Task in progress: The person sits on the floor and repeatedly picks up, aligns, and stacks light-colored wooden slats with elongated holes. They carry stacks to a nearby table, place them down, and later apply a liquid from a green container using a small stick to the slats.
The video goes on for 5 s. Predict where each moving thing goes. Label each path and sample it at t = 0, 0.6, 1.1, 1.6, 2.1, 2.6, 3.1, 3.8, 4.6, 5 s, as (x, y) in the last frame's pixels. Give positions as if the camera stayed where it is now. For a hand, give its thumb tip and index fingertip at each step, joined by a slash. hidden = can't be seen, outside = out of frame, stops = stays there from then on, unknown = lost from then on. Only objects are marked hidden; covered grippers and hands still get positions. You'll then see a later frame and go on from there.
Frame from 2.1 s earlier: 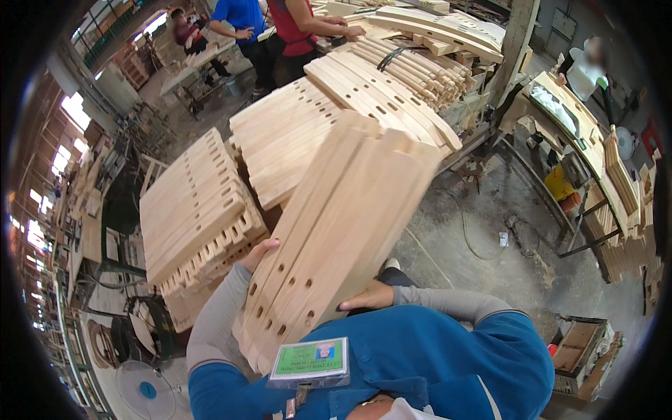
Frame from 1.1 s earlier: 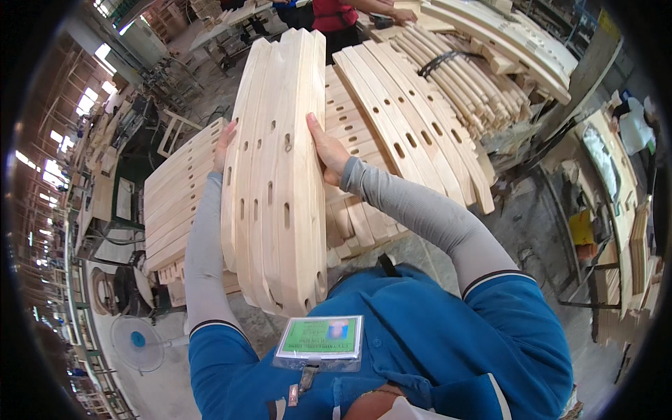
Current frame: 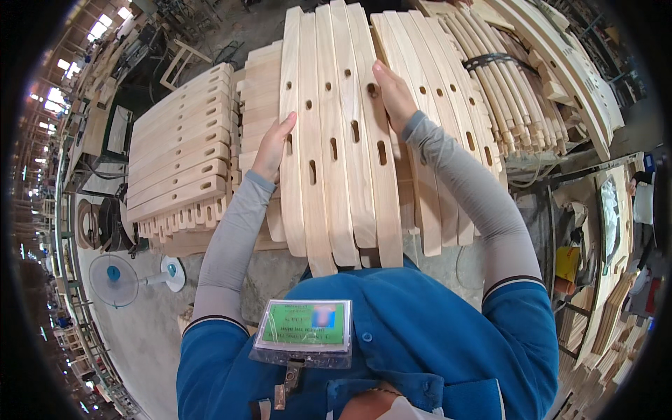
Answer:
bundle of curved slotted wooden slats: (336, 131) (370, 133) (361, 127) (359, 118) (361, 115) (359, 117) (362, 117) (359, 121) (365, 121) (369, 120)
left hand: (295, 114)/(305, 111) (345, 118)/(324, 92) (342, 85)/(310, 64) (330, 86)/(307, 66) (328, 86)/(308, 67) (328, 86)/(304, 67) (330, 97)/(305, 70) (335, 111)/(312, 76) (351, 108)/(307, 72) (349, 109)/(301, 70)
right hand: (376, 69)/(376, 66) (380, 136)/(404, 94) (380, 132)/(403, 94) (377, 131)/(400, 94) (381, 130)/(401, 95) (382, 130)/(402, 93) (381, 129)/(404, 93) (382, 129)/(403, 92) (391, 124)/(397, 81) (395, 120)/(401, 79)

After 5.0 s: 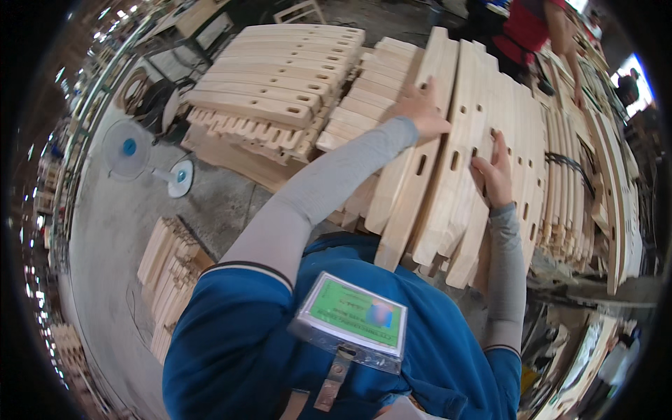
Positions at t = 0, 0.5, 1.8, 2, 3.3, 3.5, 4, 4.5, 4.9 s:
bundle of curved slotted wooden slats: (454, 147) (428, 143) (433, 140) (379, 125) (353, 122) (381, 135) (436, 167) (449, 162) (461, 146)
left hand: (444, 129)/(422, 76) (394, 102)/(376, 63) (383, 146)/(397, 114) (347, 131)/(369, 107) (325, 170)/(344, 143) (353, 190)/(368, 153) (389, 245)/(397, 213) (378, 175)/(390, 169) (429, 161)/(435, 151)
right hand: (475, 158)/(494, 131) (472, 160)/(494, 132) (436, 135)/(463, 118) (368, 106)/(407, 86) (403, 208)/(436, 190) (411, 205)/(436, 184) (433, 189)/(465, 181) (440, 182)/(473, 134) (482, 193)/(495, 152)

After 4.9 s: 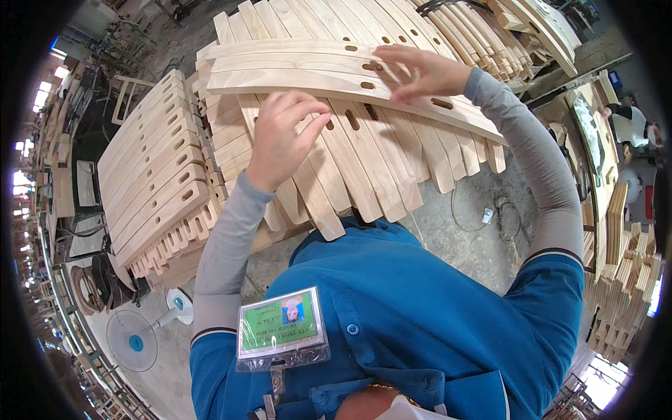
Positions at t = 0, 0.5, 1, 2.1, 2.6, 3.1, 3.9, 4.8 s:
bundle of curved slotted wooden slats: (341, 73) (368, 81) (359, 76) (359, 76) (373, 79) (334, 45) (318, 15) (318, 15)
left hand: (326, 121)/(323, 108) (372, 82)/(362, 86) (257, 104)/(263, 109) (315, 164)/(305, 164) (199, 61)/(210, 55) (176, 96)/(193, 88) (210, 80)/(222, 80) (305, 179)/(325, 163)
right hand: (396, 99)/(375, 53) (475, 93)/(468, 76) (381, 123)/(379, 120) (427, 195)/(429, 193) (532, 116)/(516, 105) (462, 18)/(450, 18) (498, 81)/(488, 65) (361, 213)/(387, 205)

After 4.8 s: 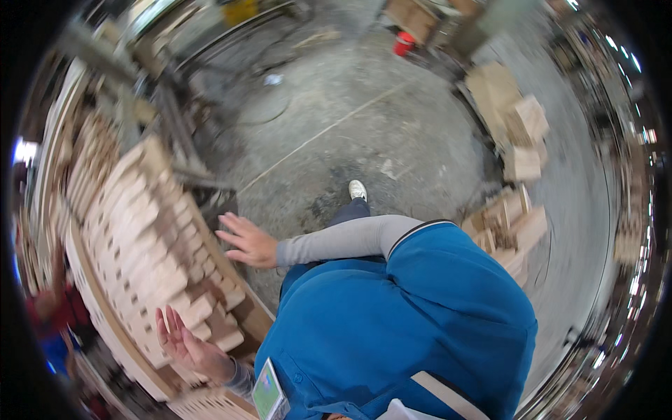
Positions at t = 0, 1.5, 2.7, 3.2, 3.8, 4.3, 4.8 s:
bundle of three slotted wooden slats: hidden hidden (541, 129) (539, 128) (529, 113) stops
left hand: (178, 331)/(163, 316) outside/(558, 2) (520, 90)/(517, 95) (506, 99)/(505, 102) (515, 119)/(513, 120) (512, 124)/(511, 124) (510, 120)/(508, 123)
right hand: (231, 252)/(221, 226) (492, 127)/(494, 127) (529, 137)/(538, 146) (534, 137)/(539, 142) (525, 142)/(533, 138) (514, 126)/(516, 126) (522, 133)/(526, 136)

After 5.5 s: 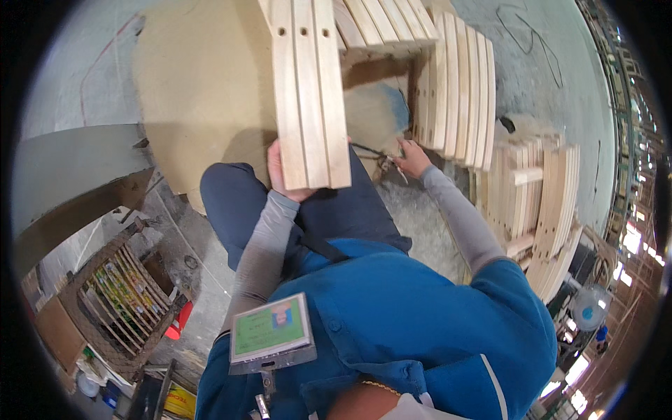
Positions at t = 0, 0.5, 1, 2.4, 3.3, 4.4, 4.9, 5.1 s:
bundle of three slotted wooden slats: (308, 68) (296, 68) (292, 68) (286, 67) (301, 116) outside hidden hidden
metal air blow gun with hose: (388, 161) (407, 166) (437, 188) (390, 155) hidden outside hidden hidden
left hand: (282, 134)/(322, 120) (268, 137)/(317, 122) (268, 138)/(312, 123) (275, 139)/(311, 117) (303, 194)/(327, 160) (112, 386)/(112, 368) unknown
right hand: (392, 158)/(394, 142) (402, 177)/(418, 158) (437, 200)/(441, 201) (389, 161)/(391, 162) (340, 16)/(272, 17) outside/(212, 370) unknown

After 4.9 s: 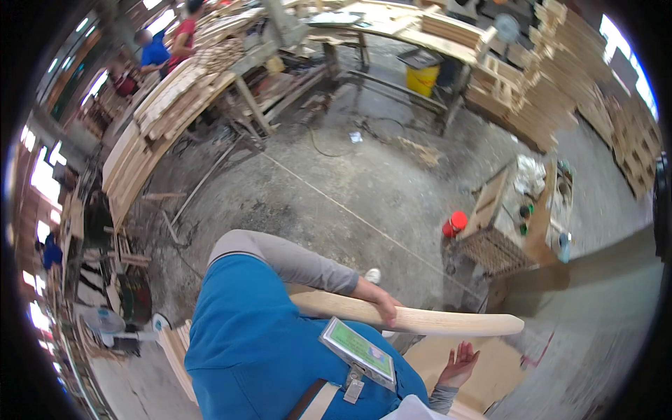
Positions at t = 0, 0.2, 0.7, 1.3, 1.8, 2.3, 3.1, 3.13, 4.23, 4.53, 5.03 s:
bundle of three slotted wooden slats: (404, 318) (330, 269) (196, 200) (166, 127) (160, 96) (157, 94) (155, 86) (157, 84) hidden hidden hidden
left hand: (389, 323)/(407, 322) (318, 284)/(346, 279) (193, 225)/(213, 204) (161, 154)/(160, 141) (154, 116)/(150, 104) (159, 103)/(157, 91) (169, 90)/(167, 80) (173, 88)/(171, 77) (280, 109)/(282, 111) (335, 114)/(344, 114) (354, 194)/(366, 198)
right hand: (478, 353)/(468, 343) (481, 298)/(470, 290) (316, 163)/(310, 170) (236, 108)/(236, 114) (235, 95)/(235, 100) (235, 85)/(235, 89) (242, 101)/(243, 106) (244, 103)/(246, 107) (284, 156)/(286, 159) (281, 188)/(285, 191) (288, 254)/(289, 253)

